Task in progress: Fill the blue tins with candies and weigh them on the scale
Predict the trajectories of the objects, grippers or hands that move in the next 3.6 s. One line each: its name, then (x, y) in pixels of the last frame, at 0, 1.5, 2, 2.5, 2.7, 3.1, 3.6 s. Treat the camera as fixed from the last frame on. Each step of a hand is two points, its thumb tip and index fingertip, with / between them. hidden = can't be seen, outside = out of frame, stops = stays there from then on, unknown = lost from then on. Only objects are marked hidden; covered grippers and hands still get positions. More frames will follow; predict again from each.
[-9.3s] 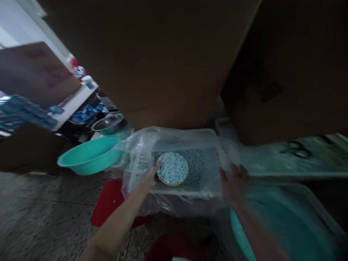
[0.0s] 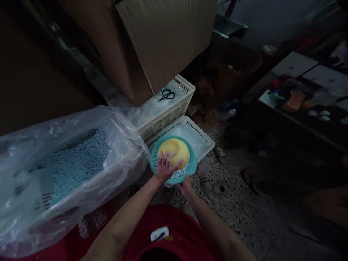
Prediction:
small yellow bowl: (175, 153) (84, 159) (128, 154) (166, 150) (171, 150) (170, 149) (173, 153)
left hand: (175, 165)/(178, 160) (72, 161)/(76, 158) unknown

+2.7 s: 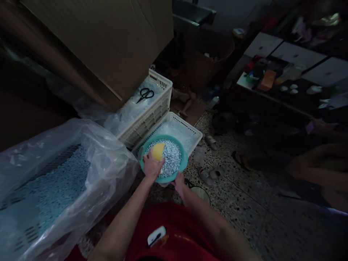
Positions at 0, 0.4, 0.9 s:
left hand: (163, 158)/(150, 148) (161, 158)/(149, 147) (163, 167)/(167, 157)

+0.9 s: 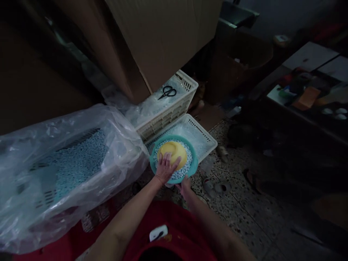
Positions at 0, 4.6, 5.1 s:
small yellow bowl: (172, 154) hidden (34, 179)
right hand: (185, 174)/(184, 172) (131, 171)/(135, 167) (168, 169)/(170, 163)

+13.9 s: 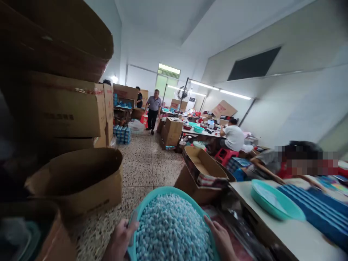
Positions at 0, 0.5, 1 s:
teal plastic basin of candies: (172, 233) (159, 140) (156, 123)
left hand: (140, 218)/(134, 229) (148, 133)/(146, 137) (150, 119)/(148, 122)
right hand: (207, 219)/(210, 232) (171, 139)/(172, 144) (163, 122)/(164, 125)

